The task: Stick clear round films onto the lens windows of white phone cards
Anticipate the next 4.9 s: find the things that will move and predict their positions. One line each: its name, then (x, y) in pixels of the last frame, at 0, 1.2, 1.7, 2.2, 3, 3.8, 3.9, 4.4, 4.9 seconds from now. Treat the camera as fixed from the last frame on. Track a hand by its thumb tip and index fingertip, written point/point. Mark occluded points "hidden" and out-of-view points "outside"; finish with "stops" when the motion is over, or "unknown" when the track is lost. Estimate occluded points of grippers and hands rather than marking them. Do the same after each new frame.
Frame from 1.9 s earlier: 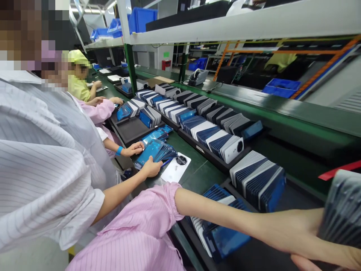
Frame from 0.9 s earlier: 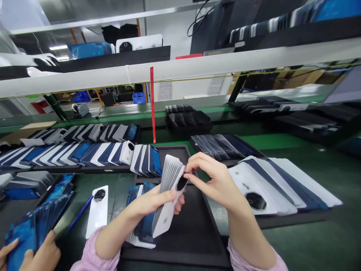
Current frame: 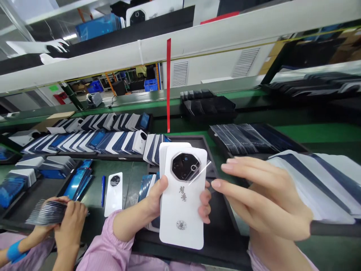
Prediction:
stack of white phone cards: (182, 194) (165, 176) (133, 154) (138, 153) (148, 162) (177, 156) (179, 155) (191, 159) (183, 158)
left hand: (166, 176)/(208, 192) (148, 165)/(188, 166) (121, 134)/(150, 137) (126, 135)/(154, 138) (150, 156)/(170, 153) (183, 161)/(178, 145) (180, 156)/(177, 144) (176, 194)/(178, 179) (101, 188)/(96, 184)
right hand: (215, 183)/(212, 188) (212, 192)/(248, 160) (171, 192)/(168, 179) (169, 195)/(163, 177) (174, 173)/(170, 152) (162, 174)/(168, 153) (164, 169)/(171, 153) (184, 162)/(190, 151) (174, 165)/(185, 146)

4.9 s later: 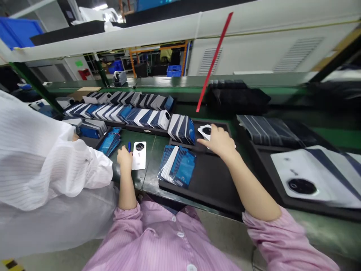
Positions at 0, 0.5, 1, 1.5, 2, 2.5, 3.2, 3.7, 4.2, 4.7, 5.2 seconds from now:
stack of white phone cards: (210, 134) (223, 140) stops
blue pen: (129, 148) (199, 173) (202, 184) (200, 184) (211, 190) (202, 185) (205, 189) (192, 177) (191, 180) (189, 156) (189, 155)
left hand: (133, 147)/(128, 144) (184, 174)/(185, 164) (175, 182)/(175, 174) (175, 181)/(174, 175) (175, 180)/(178, 178) (174, 180)/(174, 173) (172, 177)/(173, 170) (175, 165)/(178, 157) (180, 170)/(182, 161) (178, 174)/(180, 164) (173, 164)/(174, 154)
right hand: (198, 140)/(211, 126) (191, 162)/(179, 167) (186, 179)/(191, 184) (185, 179)/(190, 184) (193, 177)/(196, 180) (187, 181)/(189, 184) (195, 172)/(191, 170) (183, 173)/(190, 161) (185, 175)/(191, 161) (183, 155)/(186, 150) (181, 152)/(186, 151)

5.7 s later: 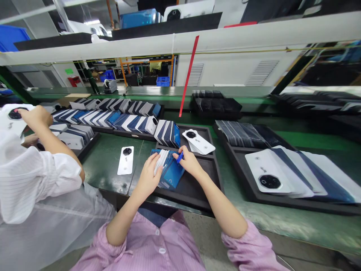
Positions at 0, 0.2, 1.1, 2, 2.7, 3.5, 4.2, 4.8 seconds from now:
blue pen: (179, 157) (179, 158) (190, 156) (198, 122) (216, 152) (192, 156) stops
bunch of blue-backed phone cards: (170, 170) (171, 170) (175, 173) (175, 146) (168, 125) stops
single blue-backed phone card: hidden hidden hidden (178, 154) (189, 176) stops
left hand: (160, 166)/(161, 156) (164, 167)/(165, 158) (174, 172)/(172, 172) (179, 145)/(185, 144) (172, 126)/(178, 128) (173, 125)/(176, 129) (171, 124)/(176, 129) (170, 125)/(175, 128)
right hand: (174, 154)/(180, 154) (173, 155)/(179, 155) (181, 153)/(187, 153) (181, 120)/(195, 120) (199, 147)/(215, 154) (173, 148)/(176, 152) (174, 147)/(176, 151) (172, 150)/(174, 154)

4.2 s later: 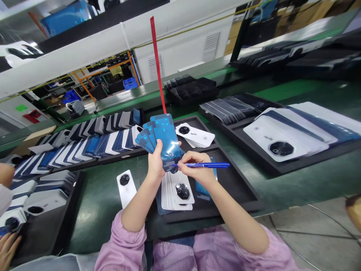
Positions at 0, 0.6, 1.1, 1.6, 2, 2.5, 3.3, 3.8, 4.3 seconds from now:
blue pen: (203, 165) (201, 167) (204, 165) (205, 164) (202, 155) (214, 157) (206, 166) (200, 172) (201, 168)
bunch of blue-backed phone cards: (162, 140) (161, 140) (161, 141) (161, 142) (174, 148) (179, 151) (163, 141) (159, 137) (160, 135)
left hand: (162, 136)/(168, 137) (160, 136)/(167, 137) (159, 136)/(170, 139) (160, 135)/(169, 138) (178, 146)/(176, 141) (174, 150)/(175, 147) (162, 146)/(161, 141) (158, 141)/(157, 139) (162, 141)/(159, 138)
right hand: (177, 163)/(182, 167) (176, 167)/(181, 171) (181, 166)/(187, 171) (180, 165)/(189, 169) (186, 148)/(184, 141) (189, 146)/(189, 141) unknown

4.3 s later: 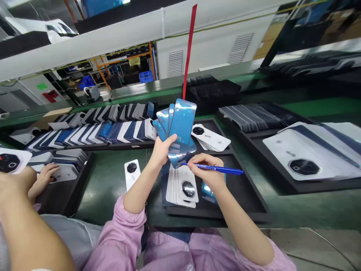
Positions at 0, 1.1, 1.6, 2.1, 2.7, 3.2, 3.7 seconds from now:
blue pen: (215, 169) hidden hidden (269, 183) (284, 151) (291, 152) (290, 154)
bunch of blue-backed phone cards: (178, 129) hidden hidden (236, 175) (215, 176) (224, 182) (218, 181)

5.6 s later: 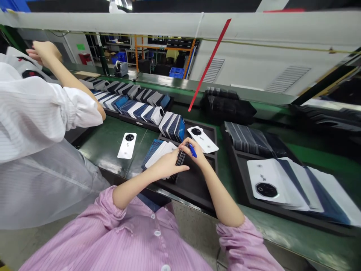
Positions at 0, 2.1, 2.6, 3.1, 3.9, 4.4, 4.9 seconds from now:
blue pen: (192, 150) (112, 147) stops
bunch of blue-backed phone cards: (179, 160) (171, 165) (171, 161) (174, 162) (172, 161) (169, 161) (169, 162)
left hand: (189, 169)/(182, 151) (184, 157)/(187, 150) (158, 150)/(156, 142) (175, 153)/(174, 141) (175, 151)/(175, 141) (165, 138)/(169, 138) (161, 137)/(166, 136)
right hand: (178, 146)/(181, 148) (183, 149)/(182, 145) (169, 158)/(181, 152) (171, 152)/(182, 149) (169, 152)/(172, 143) (161, 147)/(167, 142) (155, 153)/(168, 140)

